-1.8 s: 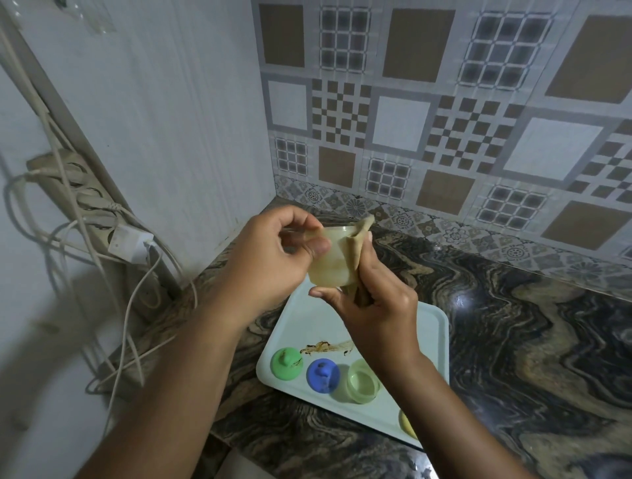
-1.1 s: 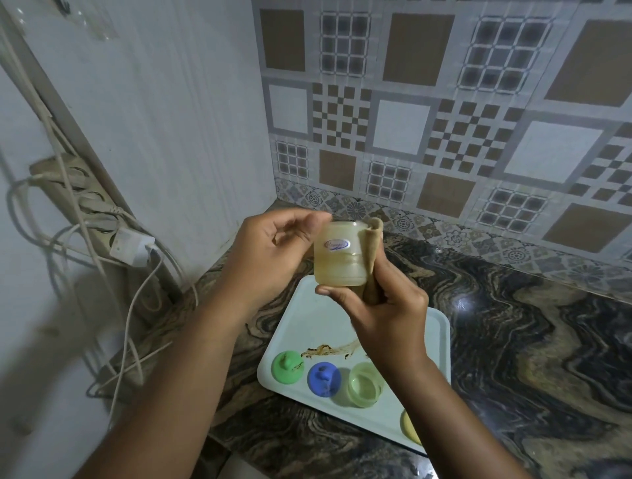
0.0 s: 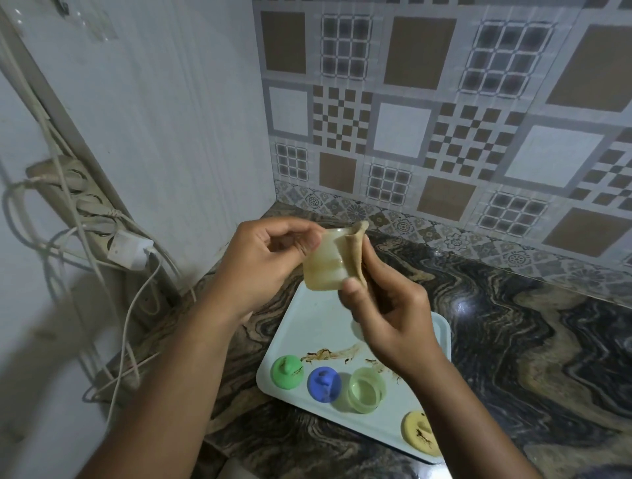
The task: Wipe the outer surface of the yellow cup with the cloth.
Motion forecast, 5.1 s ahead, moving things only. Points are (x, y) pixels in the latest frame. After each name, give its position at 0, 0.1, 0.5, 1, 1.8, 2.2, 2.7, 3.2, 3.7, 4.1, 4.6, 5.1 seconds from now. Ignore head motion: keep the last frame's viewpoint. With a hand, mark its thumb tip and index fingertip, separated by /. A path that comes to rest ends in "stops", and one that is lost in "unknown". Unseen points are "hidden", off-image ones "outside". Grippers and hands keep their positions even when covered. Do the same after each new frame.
translucent yellow cup: (327, 261) (326, 260) (335, 267) (334, 264) (333, 271) (336, 270) (342, 266) (336, 267) (338, 264) (343, 257) (333, 263) (322, 270)
tan cloth: (357, 251) (360, 264) (368, 254) (362, 254) (355, 250) (362, 256) (373, 255) (362, 255) (365, 250) (377, 256) (366, 259) (346, 248)
left hand: (323, 233)/(330, 227) (316, 233)/(327, 226) (330, 242)/(336, 239) (315, 253)/(325, 223) (323, 244)/(334, 238) (320, 245)/(325, 243) (330, 243)/(334, 239) (334, 247)/(333, 241) (339, 245)/(334, 238) (322, 246)/(326, 234) (318, 240)/(325, 235) (312, 240)/(322, 244)
right hand: (346, 273)/(358, 236) (374, 264)/(350, 263) (337, 280)/(359, 230) (330, 299)/(368, 229) (320, 298)/(358, 243) (315, 297)/(371, 240) (316, 296)/(373, 240) (318, 298)/(366, 249) (320, 294)/(368, 242) (329, 289)/(376, 235) (317, 301)/(364, 241) (341, 280)/(353, 242)

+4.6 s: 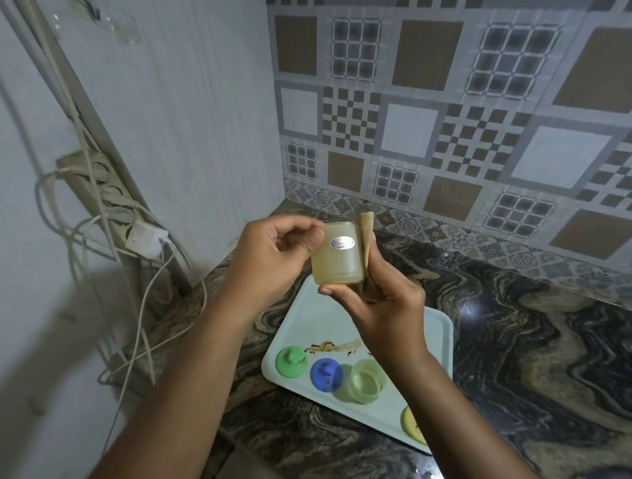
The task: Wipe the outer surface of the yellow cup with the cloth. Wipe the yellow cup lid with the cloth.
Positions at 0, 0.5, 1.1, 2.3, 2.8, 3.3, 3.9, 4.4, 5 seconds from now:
translucent yellow cup: (337, 254) (326, 260) (279, 254) (247, 310) stops
tan cloth: (367, 249) (348, 237) (340, 267) (276, 290) (345, 271) (433, 353) (454, 397) (441, 361) (383, 324)
yellow spouted lid: (412, 424) (412, 424) (412, 424) (412, 424) (412, 424) (412, 424) (432, 425) (431, 383) (365, 331)
left hand: (322, 229)/(328, 224) (317, 230)/(325, 232) (268, 245)/(272, 243) (251, 310)/(252, 305) (321, 287)/(317, 275) (420, 421)/(423, 399) (428, 415)/(427, 405) (424, 391)/(415, 373) (363, 339)/(365, 331)
right hand: (320, 286)/(366, 232) (343, 267)/(355, 232) (346, 286)/(348, 272) (282, 306)/(283, 290) (355, 287)/(360, 271) (445, 375)/(447, 357) (465, 418)/(468, 398) (459, 375)/(450, 361) (388, 351)/(385, 327)

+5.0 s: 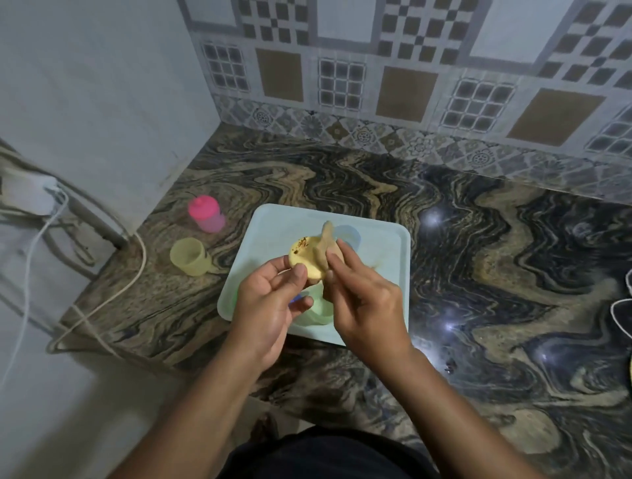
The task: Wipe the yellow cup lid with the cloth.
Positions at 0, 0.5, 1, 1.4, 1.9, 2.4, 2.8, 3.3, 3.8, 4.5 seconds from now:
tan cloth: (327, 247) (315, 247) (317, 239) (311, 238) (313, 257) (313, 246) (312, 231) (304, 228) (300, 225) (307, 224)
yellow spouted lid: (308, 258) (300, 253) (309, 262) (297, 252) (293, 255) (293, 256) (299, 256) (285, 246) (283, 247) (292, 249)
left hand: (304, 268)/(309, 258) (297, 264)/(280, 231) (290, 262)/(290, 241) (281, 259)/(279, 230) (271, 253)/(274, 230) (285, 263)/(278, 234) (287, 265)/(283, 232) (283, 256)/(269, 228) (277, 259)/(273, 229) (285, 255)/(278, 225)
right hand: (334, 274)/(330, 250) (324, 256)/(317, 236) (330, 243)/(321, 233) (322, 254)/(314, 237) (327, 253)/(313, 243) (318, 264)/(314, 240) (326, 255)/(321, 228) (309, 260)/(306, 234) (309, 257)/(303, 232) (316, 249)/(311, 229)

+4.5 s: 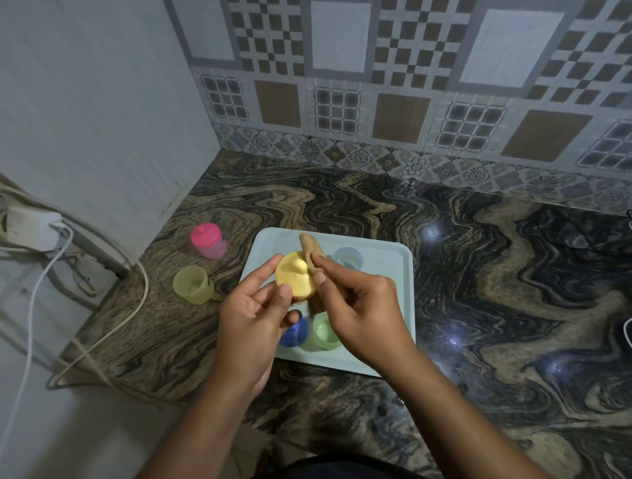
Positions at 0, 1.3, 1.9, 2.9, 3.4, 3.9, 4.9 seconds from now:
left hand: (290, 285)/(282, 254) (293, 292)/(282, 260) (298, 292)/(279, 252) (285, 285)/(286, 256) (281, 280)/(285, 258) stops

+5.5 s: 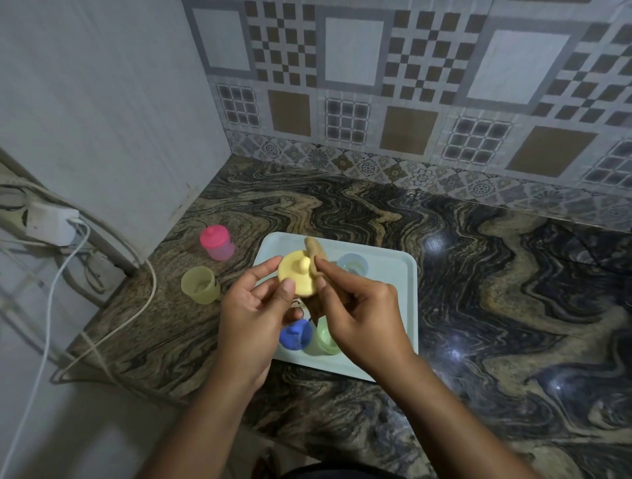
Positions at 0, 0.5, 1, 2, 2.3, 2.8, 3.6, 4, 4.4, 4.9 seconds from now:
tan cloth: (315, 254) (315, 255) (319, 252) (315, 254) (314, 254) (307, 257) (214, 238) (217, 237) (224, 234) (228, 235)
yellow spouted lid: (298, 273) (296, 272) (302, 274) (301, 276) (301, 288) (296, 287) (171, 268) (198, 275) (202, 279) (202, 280)
left hand: (292, 284)/(285, 259) (291, 278)/(284, 253) (302, 285)/(282, 256) (299, 291)/(285, 254) (290, 299)/(292, 266) (287, 282)/(286, 268) (160, 265)/(158, 260) (189, 272)/(186, 267) (197, 282)/(192, 272) (208, 285)/(197, 273)
right hand: (325, 284)/(319, 262) (326, 280)/(318, 259) (327, 274)/(320, 255) (325, 275)/(318, 257) (324, 272)/(314, 257) (319, 275)/(311, 258) (230, 273)/(210, 241) (228, 264)/(214, 240) (236, 262)/(222, 242) (239, 261)/(226, 244)

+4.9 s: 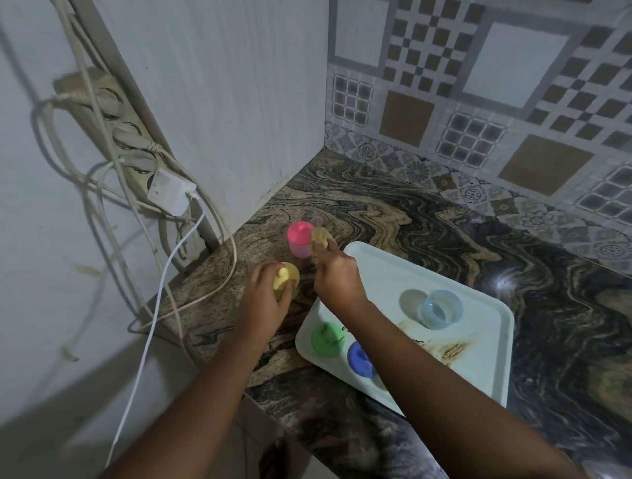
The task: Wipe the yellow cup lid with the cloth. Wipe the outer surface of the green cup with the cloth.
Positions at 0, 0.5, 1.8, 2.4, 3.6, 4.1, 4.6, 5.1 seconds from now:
tan cloth: (320, 237) (325, 239) (454, 362) (461, 321) (475, 318) (484, 312) (485, 316) (484, 318)
translucent green cup: hidden hidden (440, 393) (469, 365) (478, 336) (492, 334) (499, 341) (500, 343)
left hand: (291, 284)/(282, 269) (291, 278)/(278, 262) (409, 383)/(412, 384) (410, 305)/(420, 305) (441, 282)/(440, 276) (451, 280)/(456, 268) (451, 282)/(462, 271) (452, 289)/(459, 277)
right hand: (325, 268)/(315, 246) (329, 260)/(321, 243) (464, 381)/(465, 354) (486, 339)/(483, 307) (408, 348)/(467, 287) (421, 342)/(479, 285) (424, 344)/(479, 287) (426, 346)/(479, 288)

